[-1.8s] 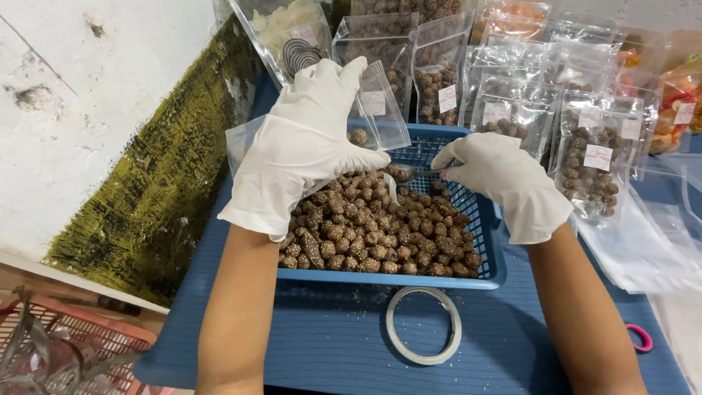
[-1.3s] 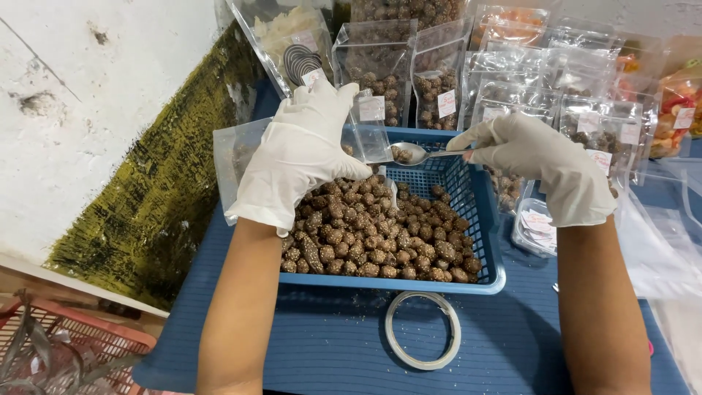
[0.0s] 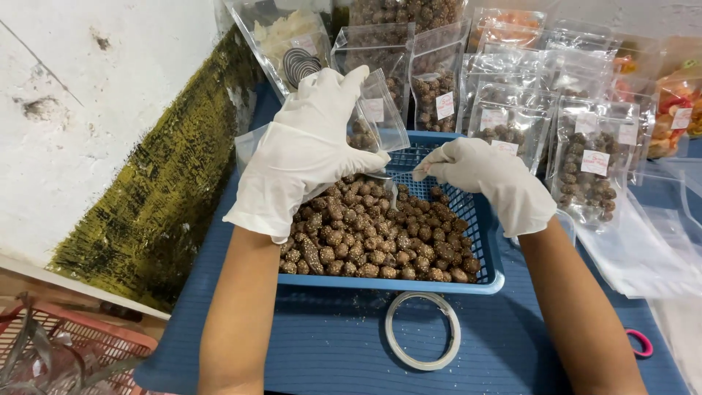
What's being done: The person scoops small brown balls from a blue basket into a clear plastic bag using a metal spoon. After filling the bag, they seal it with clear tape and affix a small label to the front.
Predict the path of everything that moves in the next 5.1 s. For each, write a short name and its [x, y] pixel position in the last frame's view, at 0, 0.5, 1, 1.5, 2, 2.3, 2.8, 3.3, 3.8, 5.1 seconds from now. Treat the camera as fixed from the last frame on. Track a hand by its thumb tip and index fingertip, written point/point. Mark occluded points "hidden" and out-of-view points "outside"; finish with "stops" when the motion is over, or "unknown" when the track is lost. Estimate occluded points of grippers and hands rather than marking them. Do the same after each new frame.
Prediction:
clear zip bag of brown balls: [335, 134] [311, 152] [319, 169] [348, 121] [370, 156] [324, 88] [339, 63] [347, 80] [354, 97] [302, 165]
metal spoon: [406, 173] [417, 161] [451, 142] [492, 121] [459, 169] [449, 172] [433, 183] [458, 171] [439, 185] [431, 153]
left hand: [388, 160]/[361, 65] [376, 172]/[359, 77] [379, 196]/[376, 104] [398, 135]/[366, 26] [276, 65]/[273, 62] [350, 75]/outside [381, 77]/outside [392, 99]/outside [414, 121]/[375, 5] [362, 183]/[355, 112]
right hand: [431, 167]/[416, 174] [443, 159]/[433, 160] [496, 149]/[500, 173] [534, 141]/[541, 149] [470, 169]/[463, 166] [483, 171]/[476, 173] [455, 176]/[459, 186] [502, 160]/[497, 178] [466, 179]/[467, 185] [468, 158]/[466, 164]

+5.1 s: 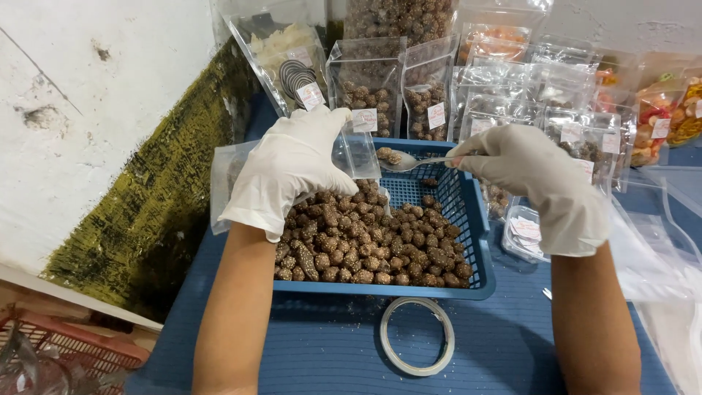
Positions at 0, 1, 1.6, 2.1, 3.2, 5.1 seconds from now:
clear zip bag of brown balls: [298, 173] [355, 172] [346, 179] [359, 180] [351, 177] [424, 180]
metal spoon: [423, 161] [451, 150] [484, 149] [441, 194] [430, 166] hidden
left hand: [357, 191]/[349, 122] [420, 211]/[408, 109] [404, 210]/[399, 128] [409, 215]/[403, 125] [399, 203]/[383, 122] [451, 103]/[462, 25]
right hand: [459, 166]/[457, 172] [489, 157]/[484, 134] [523, 159]/[515, 156] [475, 190]/[473, 197] [463, 169]/[456, 169] [464, 223]/[409, 166]

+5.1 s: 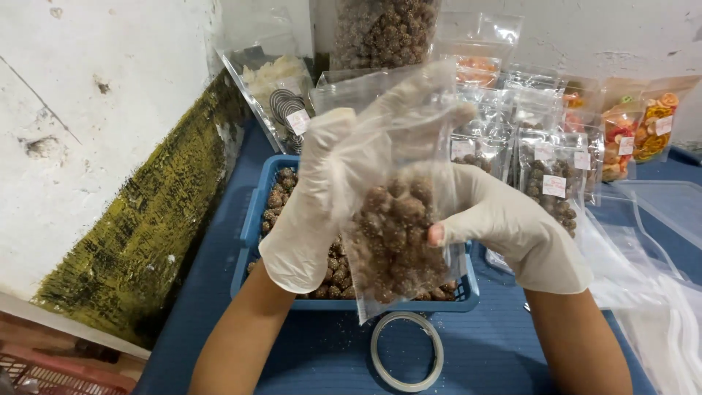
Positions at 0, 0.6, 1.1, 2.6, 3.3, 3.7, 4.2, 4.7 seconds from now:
clear zip bag of brown balls: [395, 197] [433, 173] [450, 187] [327, 175] [328, 180] [280, 197] [300, 207] [337, 187]
metal spoon: hidden hidden hidden [402, 205] [402, 223] [396, 213] [433, 202] [469, 174]
left hand: [401, 132]/[420, 64] [441, 161]/[436, 78] [446, 153]/[448, 78] [359, 216]/[358, 118] [359, 227]/[356, 140] [327, 232]/[333, 159] [337, 241]/[355, 177] [371, 219]/[359, 138]
right hand: [434, 236]/[386, 185] [425, 211]/[411, 149] [454, 208]/[449, 209] [430, 205]/[427, 202] [426, 220]/[418, 216] [420, 208]/[412, 206] [467, 201]/[451, 204] [518, 187]/[504, 174]

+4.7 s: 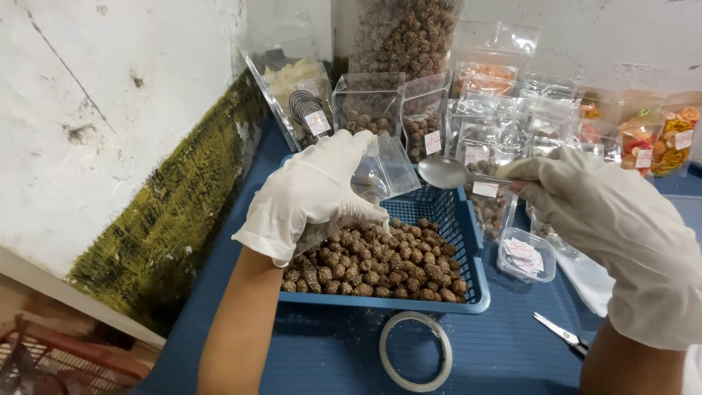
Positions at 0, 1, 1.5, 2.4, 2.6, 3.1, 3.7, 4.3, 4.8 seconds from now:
clear zip bag of brown balls: [353, 187] [481, 141] [481, 174] [467, 199] [496, 194] [453, 209] [459, 244] [560, 344] outside
metal spoon: [483, 178] hidden hidden hidden hidden hidden hidden [438, 209] [438, 209]
roll of tape: [416, 351] [416, 351] [416, 351] [416, 351] [416, 351] [416, 351] [416, 351] [416, 351] [433, 355]
left hand: [386, 218]/[376, 140] [448, 131]/[460, 85] [459, 146]/[470, 125] [472, 169]/[470, 151] [494, 176]/[490, 168] [454, 195]/[462, 173] [459, 188]/[450, 197] [500, 257]/[470, 182] outside/[434, 336]
right hand: [532, 191]/[517, 178] [478, 185]/[490, 156] [494, 163]/[481, 150] [473, 163]/[474, 164] [482, 175]/[486, 168] [478, 196]/[474, 182] [485, 207]/[477, 184] [525, 256]/[507, 214] [575, 337]/[569, 305]

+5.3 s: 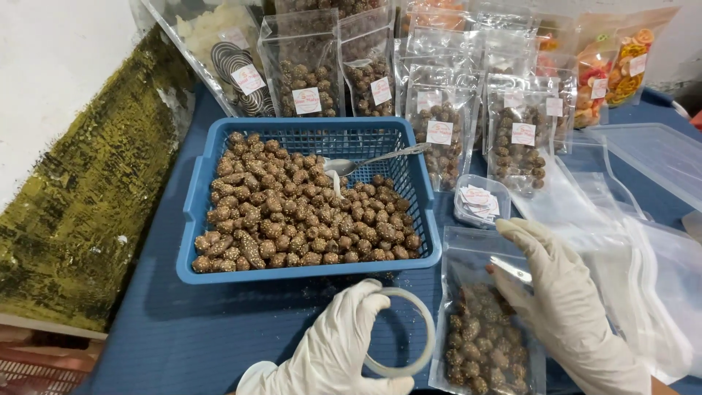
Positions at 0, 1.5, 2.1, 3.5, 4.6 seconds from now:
roll of tape: [395, 331] [423, 347] [418, 335] [458, 350] [413, 332]
left hand: [406, 380]/[387, 297] [419, 384]/[421, 296] [419, 369]/[419, 302] [408, 366]/[406, 272] outside/[421, 279]
right hand: [499, 268]/[502, 223] [482, 367]/[490, 301] [451, 371]/[450, 315] [480, 385]/[443, 354] [439, 365]/[443, 293]

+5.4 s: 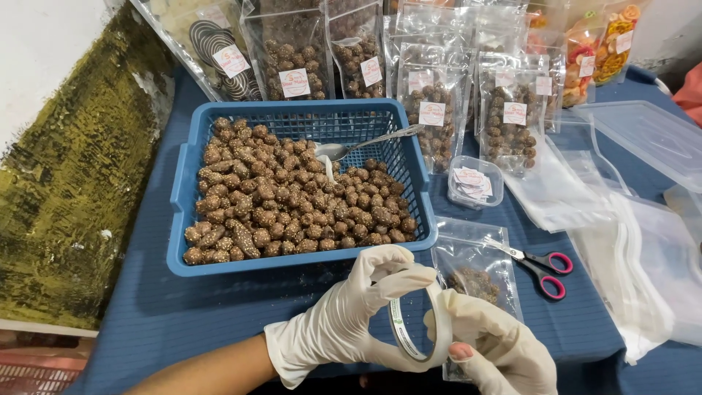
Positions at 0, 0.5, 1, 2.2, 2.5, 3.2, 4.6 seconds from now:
roll of tape: [420, 318] [416, 229] [387, 166] [405, 185] [401, 185] [409, 178] [409, 180]
left hand: [418, 365]/[427, 273] [438, 266]/[429, 188] [409, 201]/[388, 125] [427, 225]/[408, 142] [422, 225]/[410, 150] [424, 200]/[417, 162] [418, 205]/[410, 141]
right hand: [455, 348]/[455, 305] [459, 258]/[460, 229] [421, 161]/[453, 175] [449, 199]/[453, 183] [451, 194]/[445, 199] [451, 160]/[431, 233] [428, 204]/[447, 217]

